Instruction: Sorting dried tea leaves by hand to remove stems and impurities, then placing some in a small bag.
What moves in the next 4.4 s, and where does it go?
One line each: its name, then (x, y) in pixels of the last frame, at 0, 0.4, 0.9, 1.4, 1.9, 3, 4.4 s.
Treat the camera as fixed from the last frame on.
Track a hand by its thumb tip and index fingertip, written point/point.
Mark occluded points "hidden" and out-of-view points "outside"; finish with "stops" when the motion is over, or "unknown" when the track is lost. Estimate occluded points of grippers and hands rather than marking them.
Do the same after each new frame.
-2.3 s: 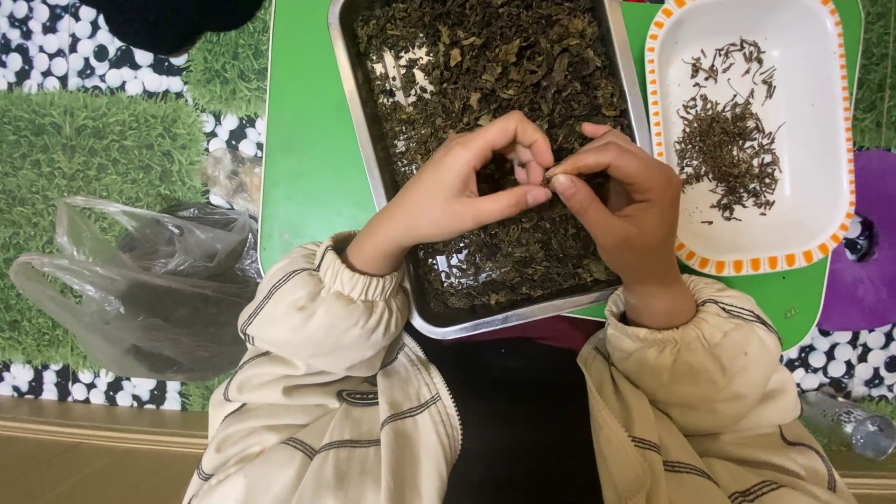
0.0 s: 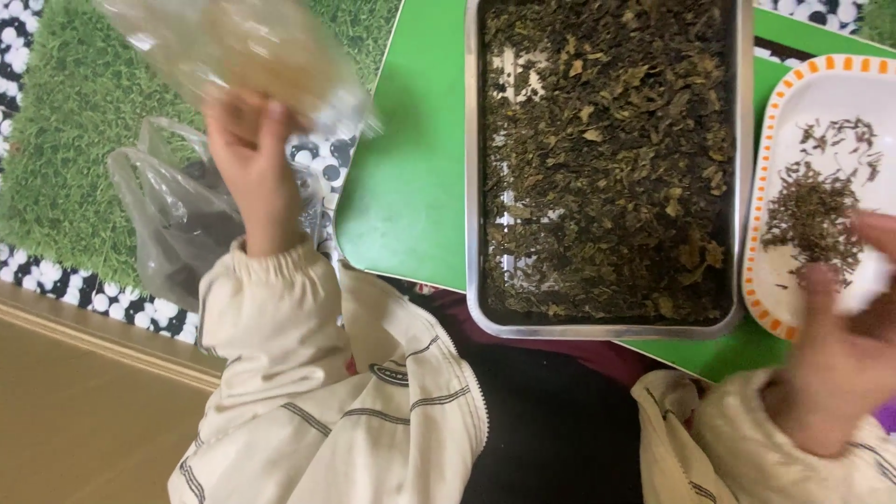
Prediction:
small clear plastic bag with tan flatbread: (259, 56) (586, 213) (610, 252) (586, 299) (607, 251) (630, 406) (607, 422)
left hand: (285, 105)/(262, 102) (517, 279)/(504, 261) (493, 232)/(491, 180) (545, 285)/(551, 249) (556, 285)/(532, 263) (624, 420)/(642, 420) (555, 443)/(513, 455)
right hand: (802, 267)/(861, 231) (590, 286)/(588, 290) (622, 262)/(621, 296) (649, 266)/(604, 299) (618, 276)/(632, 253) (664, 494)/(677, 487) (623, 436)/(639, 434)

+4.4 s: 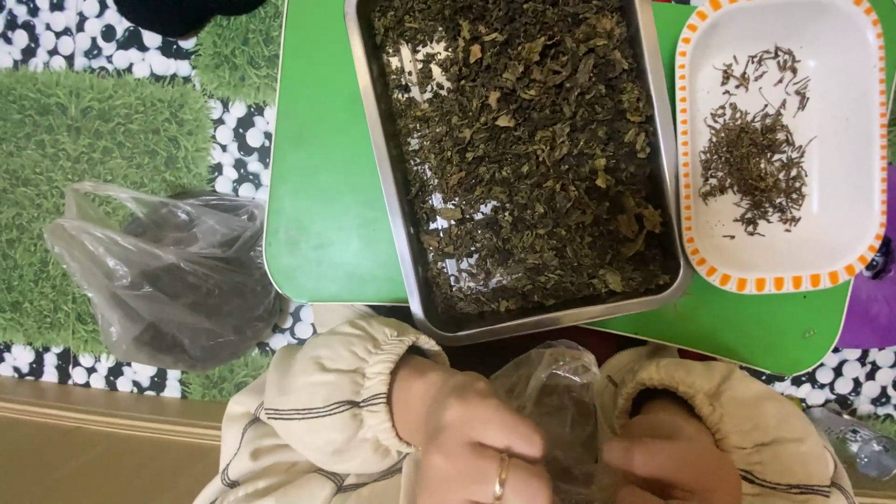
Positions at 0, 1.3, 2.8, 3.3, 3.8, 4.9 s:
small clear plastic bag with tan flatbread: (557, 417) (563, 394) (556, 316) (141, 220) (241, 230) (229, 239)
left hand: (521, 437)/(480, 457) (543, 472)/(507, 497) (526, 327)/(533, 310) (137, 226)/(100, 212) (240, 261)/(219, 251) (415, 110)/(493, 68)
right hand: (579, 426)/(597, 419) (647, 452)/(616, 373) (562, 343)/(577, 296) (612, 308)/(624, 288) (642, 430)/(599, 421) (627, 133)/(601, 98)

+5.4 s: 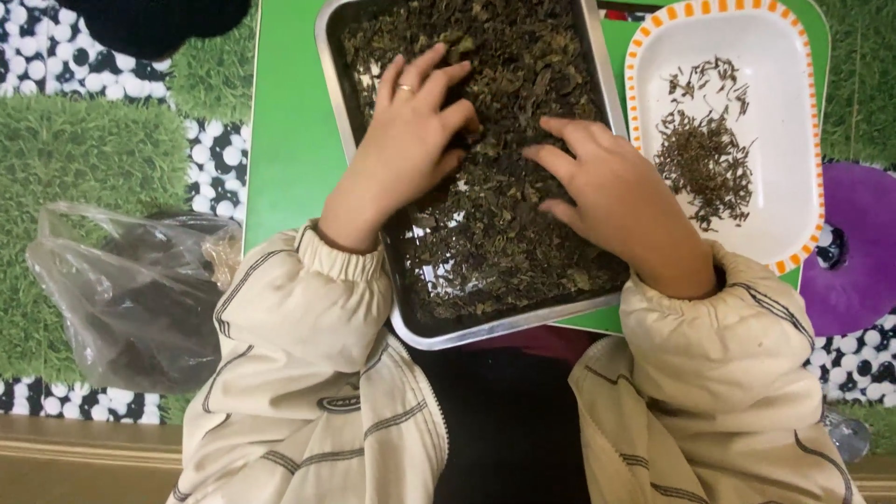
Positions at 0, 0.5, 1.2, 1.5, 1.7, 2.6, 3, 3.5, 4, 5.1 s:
left hand: (454, 154)/(461, 126) (460, 144)/(465, 131) (471, 148)/(470, 136) (474, 145)/(472, 138) (483, 150)/(485, 150) (516, 189)/(510, 188) (514, 185)/(506, 183) (515, 169)/(516, 163) (516, 175)/(511, 176) (517, 169)/(522, 167)
right hand: (550, 206)/(532, 149) (509, 202)/(511, 199) (499, 195)/(501, 197) (500, 193)/(503, 189) (517, 191)/(517, 186) (527, 173)/(532, 176) (529, 165)/(535, 171) (543, 158)/(544, 167) (541, 162)/(542, 172) (539, 161)/(541, 174)

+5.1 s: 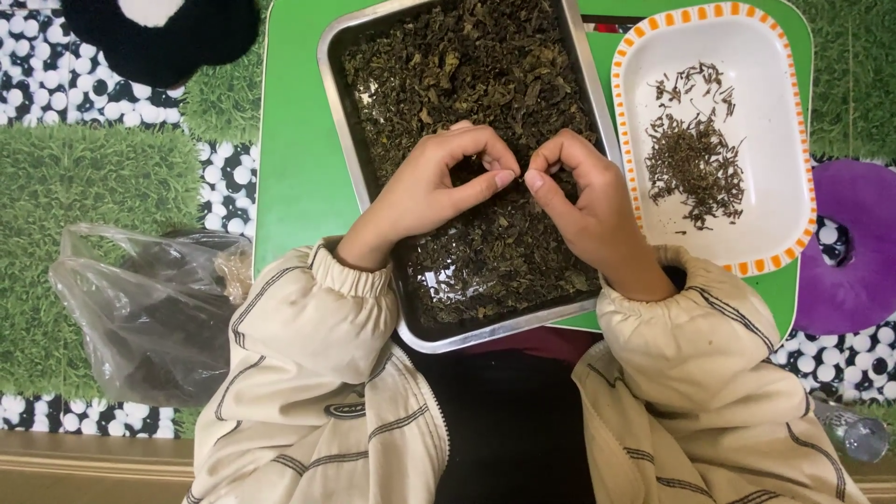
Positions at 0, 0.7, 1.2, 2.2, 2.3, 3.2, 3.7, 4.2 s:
left hand: (509, 179)/(513, 177) (508, 177)/(514, 176) (511, 184)/(513, 177) (505, 180)/(510, 178) (507, 181)/(510, 178) (516, 190)/(510, 191) (477, 162)/(458, 178) (427, 157)/(442, 143)
right hand: (530, 171)/(532, 182) (535, 166)/(531, 182) (514, 182)/(518, 162) (534, 180)/(538, 185) (533, 176)/(538, 184) (524, 197)/(529, 197) (592, 189)/(611, 177) (537, 216)/(533, 202)

